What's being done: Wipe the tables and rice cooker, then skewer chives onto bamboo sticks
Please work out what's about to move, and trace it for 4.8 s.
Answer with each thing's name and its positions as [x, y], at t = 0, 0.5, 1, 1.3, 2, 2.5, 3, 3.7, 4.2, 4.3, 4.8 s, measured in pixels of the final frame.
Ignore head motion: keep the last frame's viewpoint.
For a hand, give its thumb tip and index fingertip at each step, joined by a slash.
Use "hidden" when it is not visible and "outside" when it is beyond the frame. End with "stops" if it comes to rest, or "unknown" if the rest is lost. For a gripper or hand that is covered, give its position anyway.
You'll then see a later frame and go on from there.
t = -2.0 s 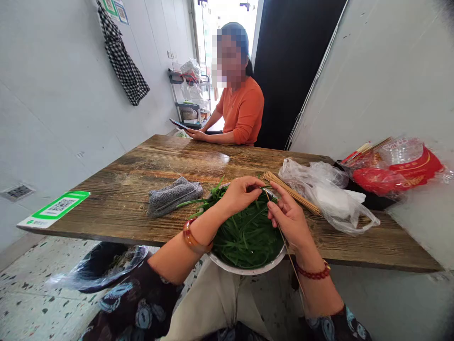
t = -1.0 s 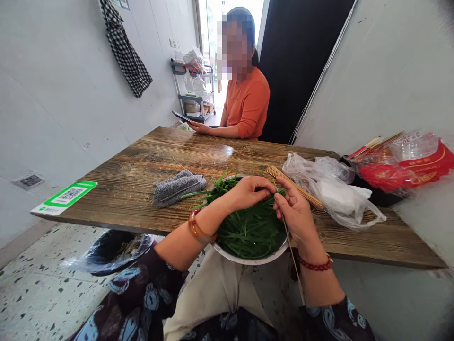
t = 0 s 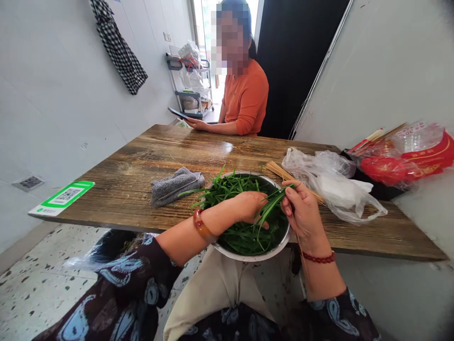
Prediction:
thin bamboo skewer: [299, 242] [296, 240] [291, 238] [292, 237] [290, 236] [289, 237] [291, 238] [290, 236] [291, 236] [291, 236] [286, 236]
small bunch of green chives: [270, 205] [268, 204] [260, 208] [260, 207] [258, 207] [258, 207] [258, 207] [258, 206] [259, 205] [259, 204] [255, 204]
left hand: [265, 228]/[265, 213] [263, 189]/[263, 191] [264, 180]/[265, 183] [266, 180]/[267, 183] [265, 178]/[266, 179] [264, 179]/[267, 179] [263, 180]/[270, 177] [264, 182]/[271, 183] [266, 184]/[272, 183] [266, 179]/[271, 179] [275, 184]/[268, 189]
right hand: [285, 188]/[284, 186] [282, 189]/[283, 186] [273, 192]/[273, 188] [273, 191]/[270, 183] [271, 193]/[266, 181] [271, 193]/[266, 182] [274, 191]/[277, 171] [274, 191]/[276, 175] [274, 191]/[276, 173] [273, 191]/[276, 173] [269, 194]/[272, 174]

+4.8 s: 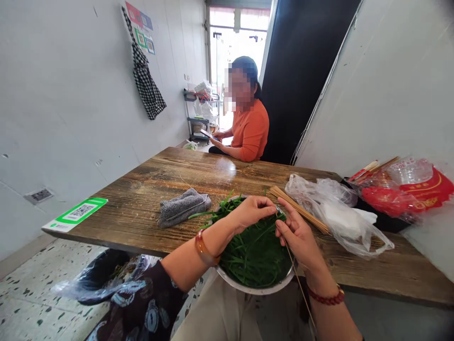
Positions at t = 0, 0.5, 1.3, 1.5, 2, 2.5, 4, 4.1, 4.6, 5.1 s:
thin bamboo skewer: [294, 266] [295, 270] [314, 270] [326, 277] [308, 277] [311, 277] [295, 271] [297, 273] [285, 266] [279, 259]
small bunch of green chives: [262, 229] [263, 232] [286, 228] [291, 228] [282, 221] [285, 223] [263, 244] [263, 246] [255, 242] [256, 236]
left hand: [282, 211]/[275, 215] [283, 219]/[274, 221] [266, 227]/[271, 227] [268, 233]/[270, 227] [263, 251]/[269, 231] unknown
right hand: [276, 221]/[278, 200] [276, 221]/[275, 204] [306, 211]/[308, 222] [318, 208]/[318, 220] [304, 211]/[304, 219] [308, 213]/[308, 221] [275, 226]/[275, 225] [277, 227]/[277, 226] [268, 234]/[267, 231] [271, 226]/[273, 223]

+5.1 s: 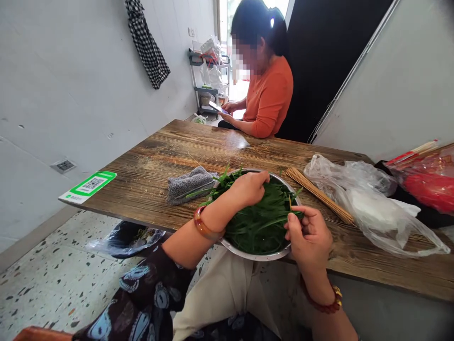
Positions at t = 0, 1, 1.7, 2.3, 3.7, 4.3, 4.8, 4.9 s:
thin bamboo skewer: [297, 251] [297, 253] [334, 285] [342, 275] [345, 263] stops
small bunch of green chives: [270, 223] [272, 220] [299, 248] [306, 243] [308, 219] stops
left hand: [260, 188]/[268, 186] [264, 194]/[268, 191] [303, 205]/[302, 202] [303, 188]/[306, 191] [311, 183]/[306, 181] [309, 185]/[308, 178] [303, 185]/[307, 183] [303, 183]/[308, 186]
right hand: [289, 214]/[290, 210] [290, 213]/[292, 209] [319, 241]/[319, 235] [331, 218]/[329, 215] [331, 203]/[325, 200] stops

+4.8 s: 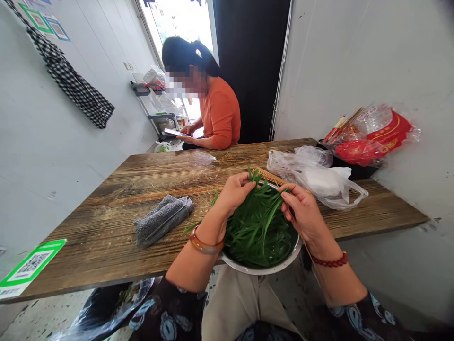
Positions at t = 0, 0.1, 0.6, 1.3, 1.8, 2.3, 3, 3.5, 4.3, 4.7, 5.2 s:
small bunch of green chives: [270, 213] [270, 214] [268, 215] [264, 216] [267, 213] [264, 212] [285, 212] [281, 213] [266, 215] stops
long green chive leaf: [250, 197] [250, 197] [249, 198] [246, 201] [249, 201] [253, 207] hidden hidden hidden hidden hidden
long green chive leaf: hidden hidden hidden hidden hidden hidden hidden [246, 212] [248, 204] [253, 203] [254, 203]
left hand: [259, 185]/[263, 182] [259, 184]/[264, 184] [260, 185]/[263, 185] [259, 190]/[262, 182] [257, 187]/[259, 175] [270, 198]/[271, 195] [267, 204]/[271, 207] [256, 205]/[258, 205] [262, 189]/[265, 188] stops
right hand: [280, 193]/[280, 192] [279, 194]/[279, 192] [277, 194]/[277, 194] [273, 195]/[270, 187] [277, 194]/[275, 193] [277, 194]/[275, 193] [294, 189]/[289, 188] [291, 191]/[287, 189] [274, 198]/[271, 194] [273, 198]/[269, 194] [274, 198]/[268, 188]

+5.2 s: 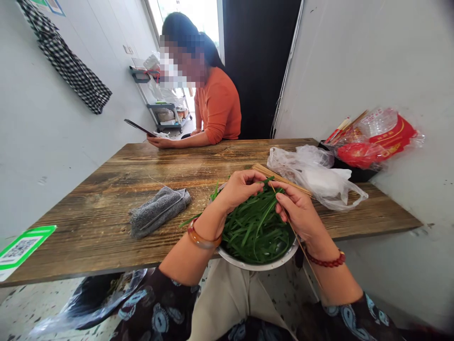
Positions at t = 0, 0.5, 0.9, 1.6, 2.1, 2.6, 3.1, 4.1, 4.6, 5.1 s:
thin bamboo skewer: [296, 235] [294, 233] [296, 236] [301, 242] [299, 240] [304, 247] [303, 248] [309, 257] stops
small bunch of green chives: [264, 213] [263, 213] [262, 213] [262, 216] [263, 211] [266, 215] [266, 218] [275, 230] stops
left hand: [265, 186]/[268, 183] [265, 185]/[268, 183] [267, 186]/[270, 184] [265, 188]/[267, 186] [268, 192]/[273, 192] [254, 185]/[259, 187] [258, 198]/[258, 199] [256, 191]/[260, 192] [258, 192]/[263, 191] [261, 187]/[261, 193]
right hand: [274, 194]/[268, 185] [273, 195]/[267, 183] [274, 195]/[273, 175] [274, 194]/[273, 176] [275, 192]/[273, 182] [279, 191]/[280, 194] [273, 195]/[276, 193] [285, 203]/[287, 205] stops

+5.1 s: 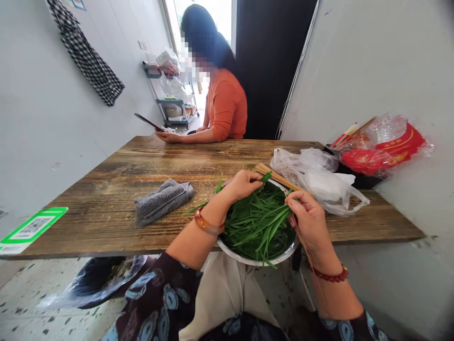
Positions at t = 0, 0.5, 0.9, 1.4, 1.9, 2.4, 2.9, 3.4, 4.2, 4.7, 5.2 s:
thin bamboo skewer: [308, 256] [307, 254] [308, 255] [308, 255] [307, 254] [307, 251] [305, 251] [302, 249] stops
long green chive leaf: [252, 191] [254, 194] [255, 191] [250, 196] [252, 197] [253, 195] [253, 192] [255, 195] [255, 202] stops
left hand: [263, 185]/[263, 191] [260, 189]/[268, 192] [262, 194]/[271, 183] [264, 183]/[267, 190] [267, 193]/[270, 192] [267, 187]/[266, 190] [264, 181]/[263, 177] [266, 185]/[265, 183] [271, 191]/[273, 189] stops
right hand: [287, 200]/[288, 202] [287, 200]/[287, 202] [286, 200]/[287, 202] [285, 200]/[286, 202] [285, 200]/[286, 202] [285, 199]/[286, 201] [284, 199]/[285, 201] [280, 198]/[281, 200] [277, 199]/[271, 193] stops

